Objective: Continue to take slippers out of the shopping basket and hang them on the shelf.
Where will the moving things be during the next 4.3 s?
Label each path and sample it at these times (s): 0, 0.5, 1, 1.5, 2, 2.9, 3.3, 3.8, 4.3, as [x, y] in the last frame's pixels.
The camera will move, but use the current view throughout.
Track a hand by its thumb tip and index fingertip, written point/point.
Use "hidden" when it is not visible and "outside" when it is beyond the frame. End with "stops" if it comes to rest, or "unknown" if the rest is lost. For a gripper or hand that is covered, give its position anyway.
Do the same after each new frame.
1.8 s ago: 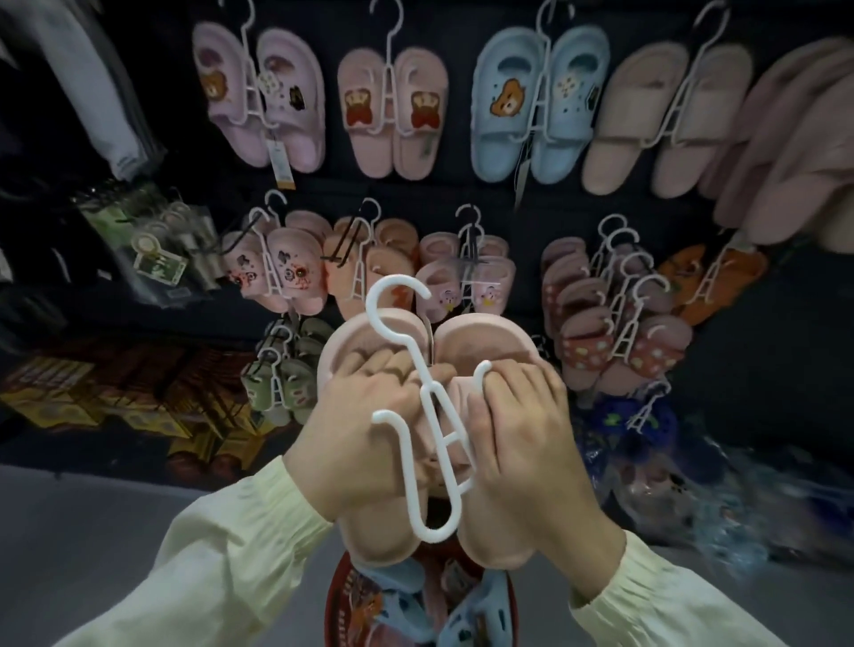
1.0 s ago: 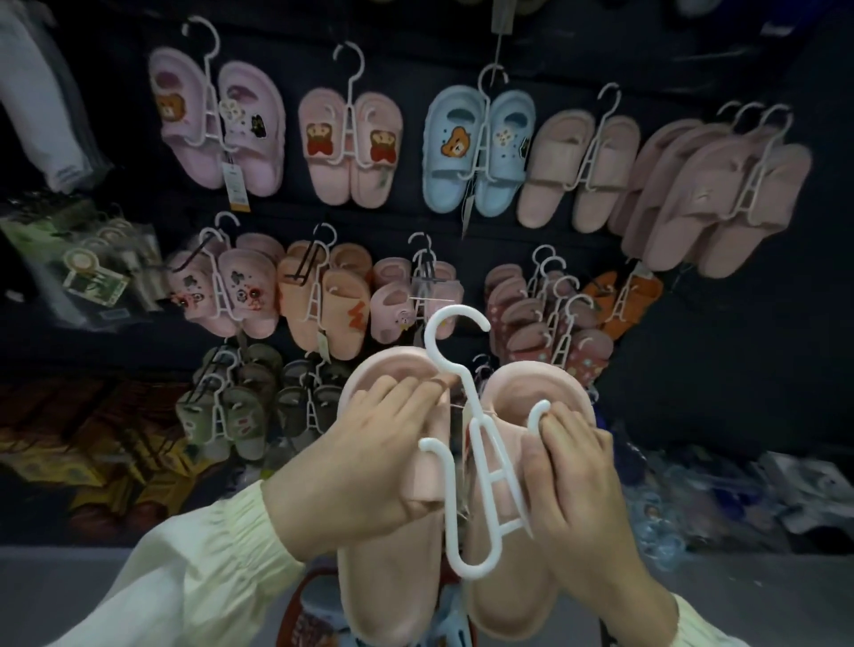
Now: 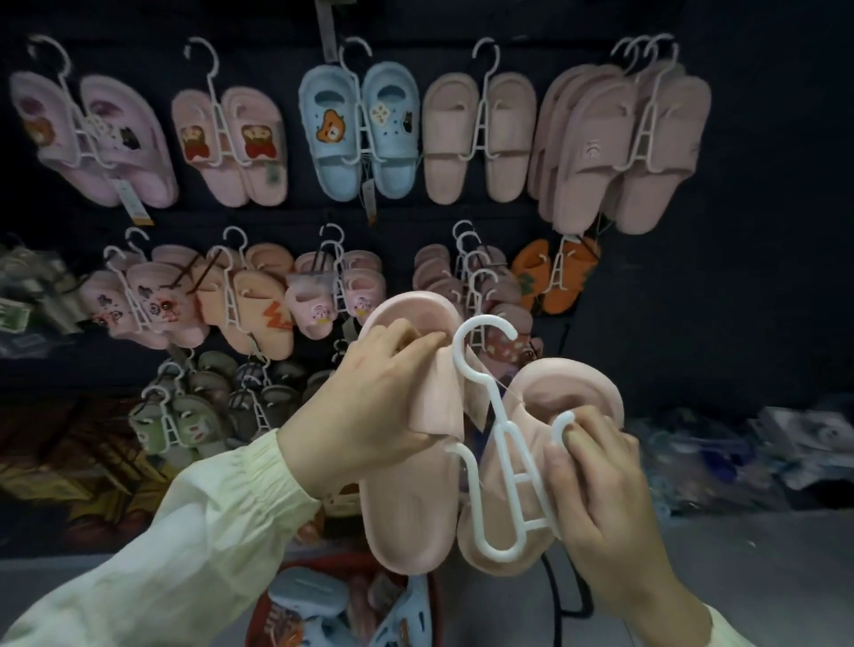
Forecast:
pair of pale pink slippers: [478, 438] [635, 451] [701, 453] [605, 422] [575, 340] [519, 306] [506, 288] [495, 292] [498, 298]
white plastic slipper hanger: [507, 438] [647, 432] [706, 398] [604, 373] [572, 340] [509, 283] [502, 265] [490, 264] [492, 264]
left hand: [452, 437]/[451, 333] [598, 434]/[565, 328] [693, 525]/[675, 380] [606, 473]/[581, 359] [554, 429]/[561, 323] [488, 358]/[498, 272] [480, 340]/[494, 252] [479, 339]/[485, 245] [481, 345]/[485, 249]
right hand: [552, 439]/[550, 474] [696, 433]/[697, 459] [753, 396]/[761, 430] [646, 366]/[648, 398] [619, 269]/[618, 291] [541, 287]/[539, 272] [525, 299]/[525, 259] [537, 350]/[526, 252] [538, 333]/[527, 254]

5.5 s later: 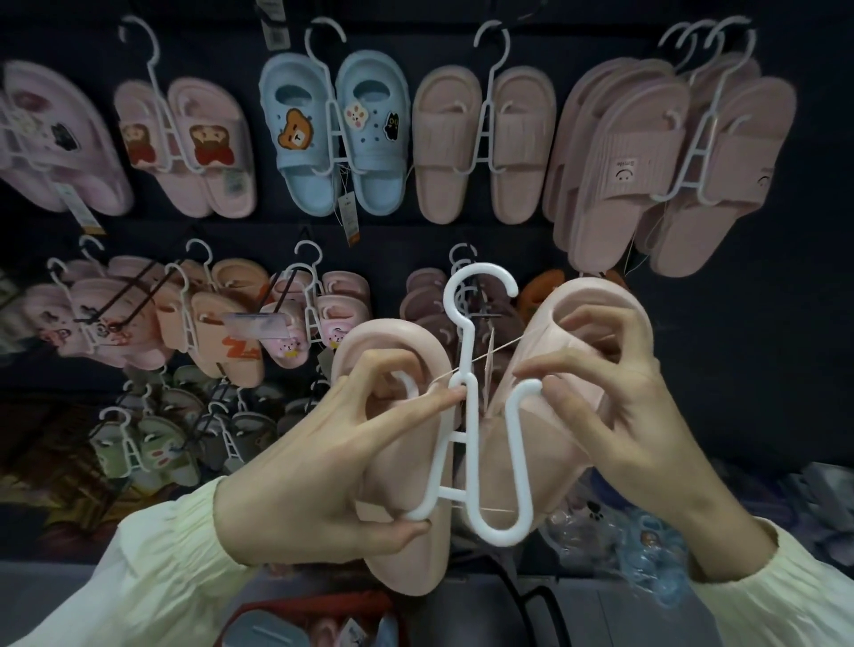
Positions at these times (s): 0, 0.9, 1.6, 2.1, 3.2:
pair of pale pink slippers: [478, 430] [445, 463] [446, 464] [462, 445] [425, 447]
white plastic slipper hanger: [463, 403] [449, 408] [476, 423] [544, 340] [581, 317]
left hand: [423, 523]/[461, 377] [436, 477]/[422, 333] [430, 428]/[399, 341] [459, 498]/[478, 391] [452, 480]/[440, 370]
right hand: [541, 379]/[517, 378] [502, 430]/[476, 465] [550, 434]/[502, 449] [615, 386]/[590, 445] [674, 387]/[603, 434]

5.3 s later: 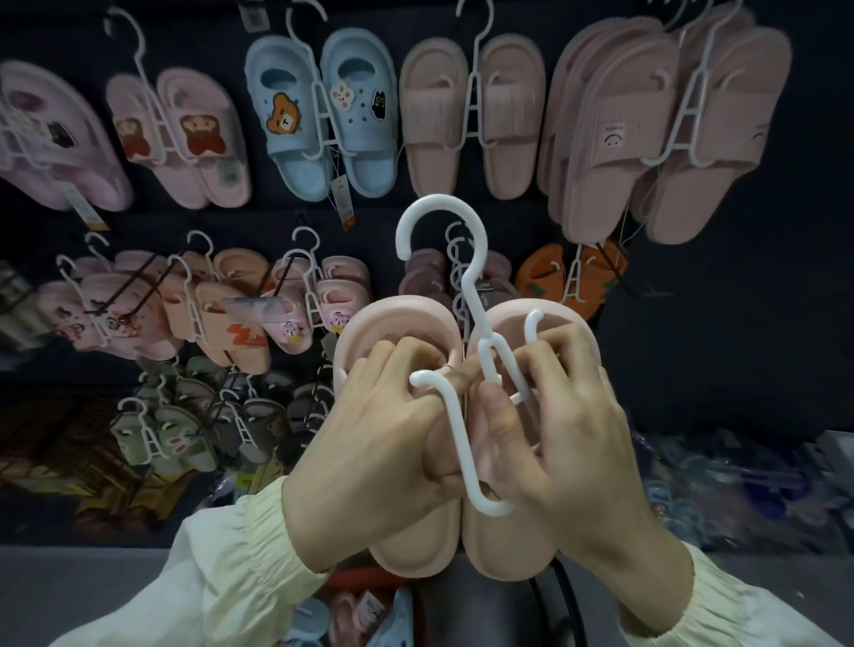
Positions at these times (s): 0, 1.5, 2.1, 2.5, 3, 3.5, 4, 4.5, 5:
pair of pale pink slippers: [464, 434] [489, 440] [469, 423] [477, 427] [471, 410] [455, 405] [463, 366] [496, 257] [498, 181]
white plastic slipper hanger: [491, 358] [512, 358] [472, 340] [464, 367] [454, 392] [428, 342] [457, 304] [500, 167] [510, 81]
left hand: [477, 472]/[466, 370] [508, 506]/[479, 331] [473, 464]/[455, 320] [439, 492]/[457, 352] [407, 501]/[445, 380] [408, 464]/[420, 330] [416, 416]/[435, 298] [453, 308]/[474, 179] [469, 219]/[490, 92]
right hand: [486, 382]/[498, 389] [499, 371]/[512, 380] [491, 357]/[501, 340] [539, 346]/[527, 333] [542, 304]/[530, 295] [505, 355]/[492, 341] [484, 424]/[502, 304] [520, 288]/[547, 173] [525, 201]/[549, 82]

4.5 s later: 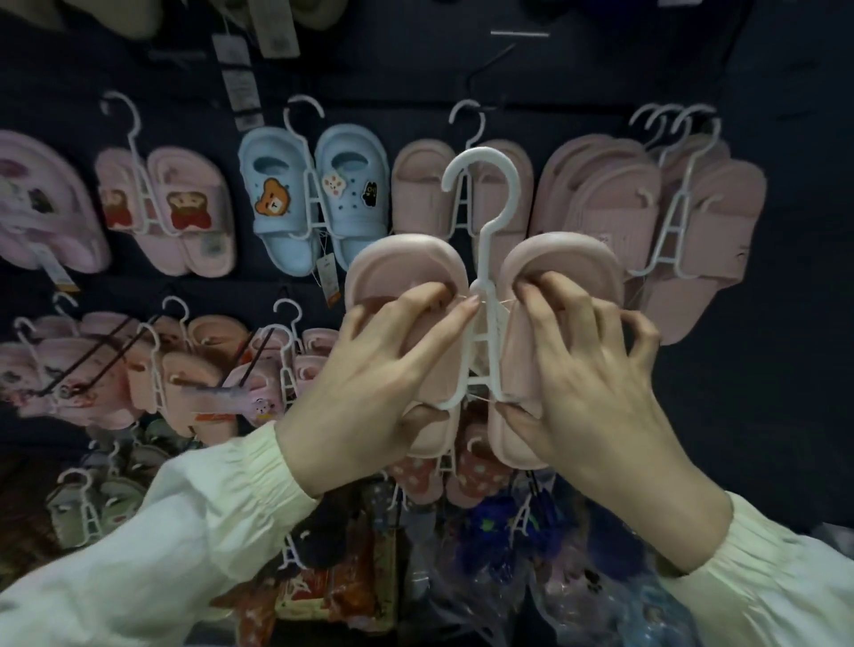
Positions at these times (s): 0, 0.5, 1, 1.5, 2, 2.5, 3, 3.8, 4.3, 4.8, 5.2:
pair of pale pink slippers: [480, 347] [484, 268] [471, 254] [459, 237] [456, 227] [462, 244] [462, 244] [462, 244] hidden hidden hidden
white plastic slipper hanger: [483, 293] [496, 199] [485, 191] [477, 187] [476, 181] [468, 199] [468, 199] hidden hidden hidden hidden
left hand: [430, 422]/[457, 294] [451, 320]/[476, 203] [447, 288]/[469, 189] [438, 270]/[464, 183] [450, 267]/[459, 182] [445, 315]/[442, 232] [406, 494]/[396, 413] outside outside outside outside
right hand: [504, 405]/[533, 289] [510, 306]/[536, 196] [494, 284]/[510, 198] [494, 265]/[501, 200] [481, 252]/[498, 187] [470, 313]/[491, 231] [423, 492]/[443, 412] outside outside outside outside

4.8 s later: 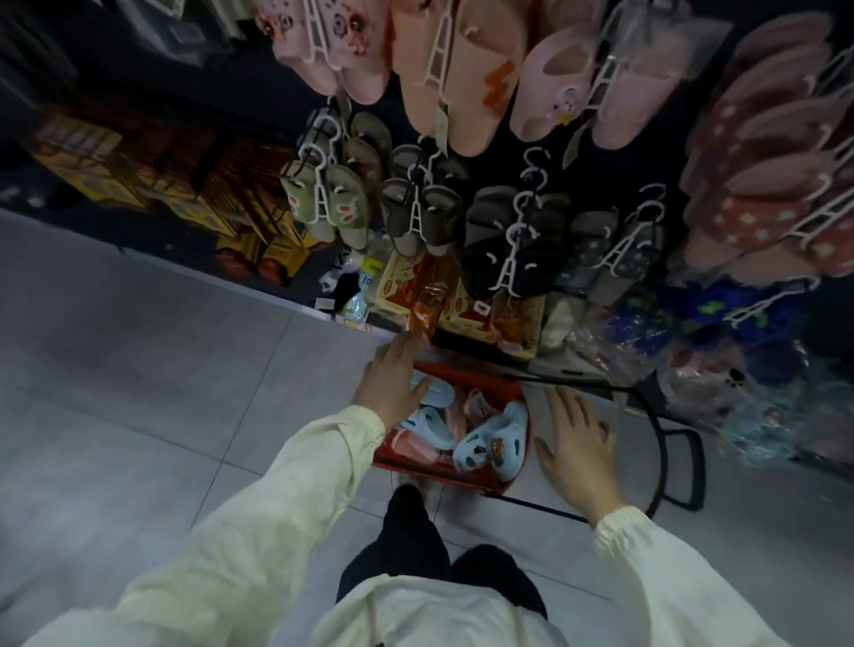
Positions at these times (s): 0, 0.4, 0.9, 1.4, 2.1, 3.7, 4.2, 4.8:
pair of light blue cartoon slippers: [492, 442] [492, 442] [492, 442] [492, 450] [463, 445] [426, 440] [423, 436] [417, 441]
left hand: [426, 376]/[417, 332] [421, 391]/[412, 359] [442, 442]/[432, 426] [466, 459]/[459, 454] [465, 445]/[442, 424] [447, 442]/[425, 418] [437, 437]/[420, 412] [429, 443]/[417, 419]
right hand: [536, 440]/[552, 389] [534, 446]/[538, 407] [503, 453]/[505, 429] [499, 450]/[496, 450] [484, 444]/[480, 437] [451, 440]/[447, 443] unknown

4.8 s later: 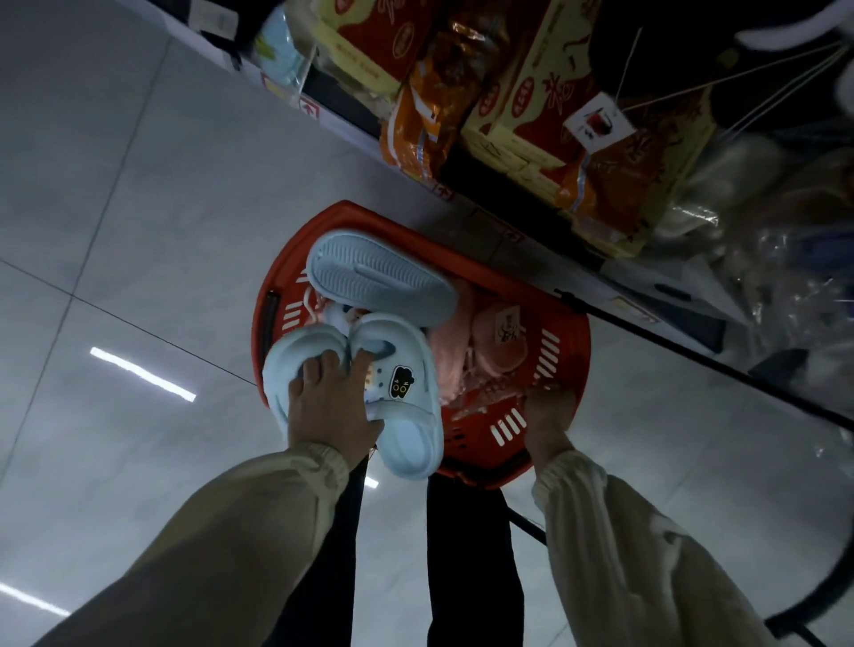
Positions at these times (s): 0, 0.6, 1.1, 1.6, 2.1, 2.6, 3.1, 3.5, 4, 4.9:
pair of light blue cartoon slippers: [358, 394] [345, 439] hidden hidden hidden hidden hidden hidden hidden hidden
white plastic slipper hanger: [496, 396] [535, 432] hidden hidden hidden hidden hidden hidden hidden hidden
left hand: [377, 417]/[362, 357] [367, 453]/[355, 368] unknown
right hand: [521, 391]/[516, 393] [586, 402]/[585, 405] unknown

